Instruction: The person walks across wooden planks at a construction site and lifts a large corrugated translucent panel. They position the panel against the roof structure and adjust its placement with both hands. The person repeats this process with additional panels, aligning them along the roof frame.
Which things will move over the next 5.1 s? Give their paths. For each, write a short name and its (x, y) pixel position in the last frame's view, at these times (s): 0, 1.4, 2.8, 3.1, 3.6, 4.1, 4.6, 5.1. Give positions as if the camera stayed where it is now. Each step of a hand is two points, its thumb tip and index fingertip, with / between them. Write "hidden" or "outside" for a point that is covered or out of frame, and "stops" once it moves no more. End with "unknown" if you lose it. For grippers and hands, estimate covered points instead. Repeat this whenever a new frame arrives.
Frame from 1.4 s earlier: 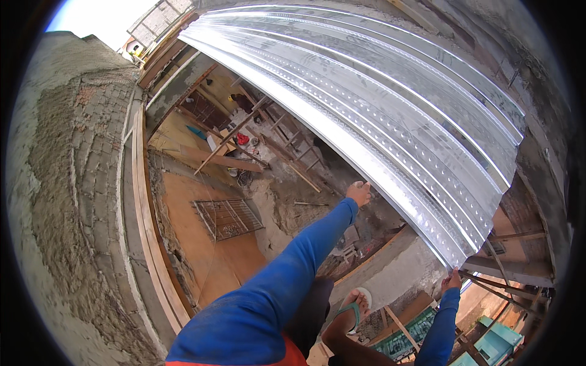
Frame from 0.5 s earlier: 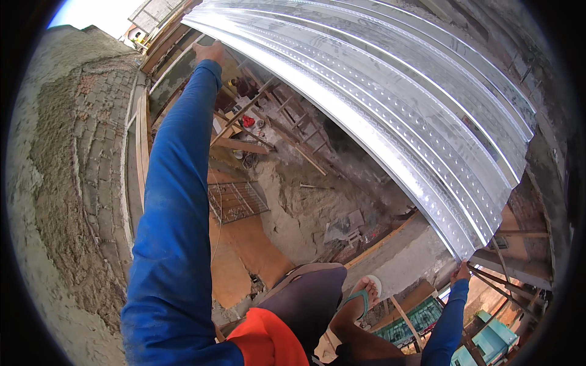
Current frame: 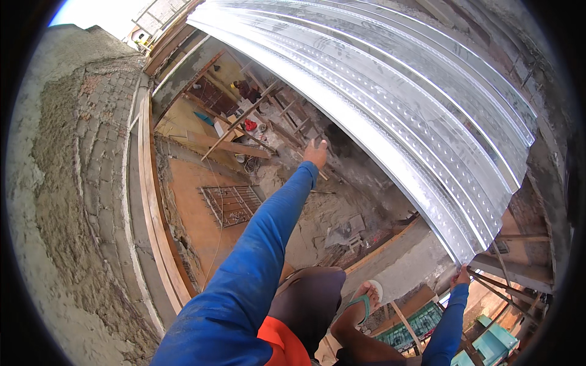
corrugated silver metal panel: (409, 96) (420, 116) (344, 41) stops
left hand: (323, 144)/(308, 137) (409, 193)/(408, 196) (226, 296)/(229, 296) (195, 283)/(206, 284) (153, 321)/(162, 322) (148, 346)/(156, 345) outside outside
right hand: (466, 263)/(460, 269) (461, 267)/(458, 266) (461, 319)/(459, 320) (496, 317)/(496, 314) (489, 341)/(496, 333) (506, 298)/(507, 292) (511, 192)/(512, 187) (448, 245)/(454, 231)

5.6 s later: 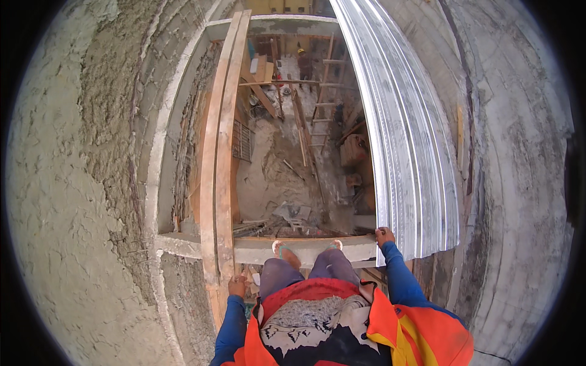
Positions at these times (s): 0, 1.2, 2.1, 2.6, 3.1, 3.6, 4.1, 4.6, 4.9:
left hand: (243, 276)/(243, 277) (231, 260)/(231, 261) (264, 245)/(262, 245) (240, 255)/(241, 255) (230, 277)/(231, 276) (232, 293)/(233, 292) (256, 314)/(257, 312) (192, 309)/(194, 309) (169, 291)/(171, 290)
right hand: (377, 231)/(379, 231) (362, 244)/(365, 244) (387, 259)/(388, 261) (369, 247)/(372, 247) (356, 238)/(359, 237) (351, 226)/(352, 223) (340, 204)/(341, 199) (270, 209)/(272, 204) (265, 206)/(268, 203)

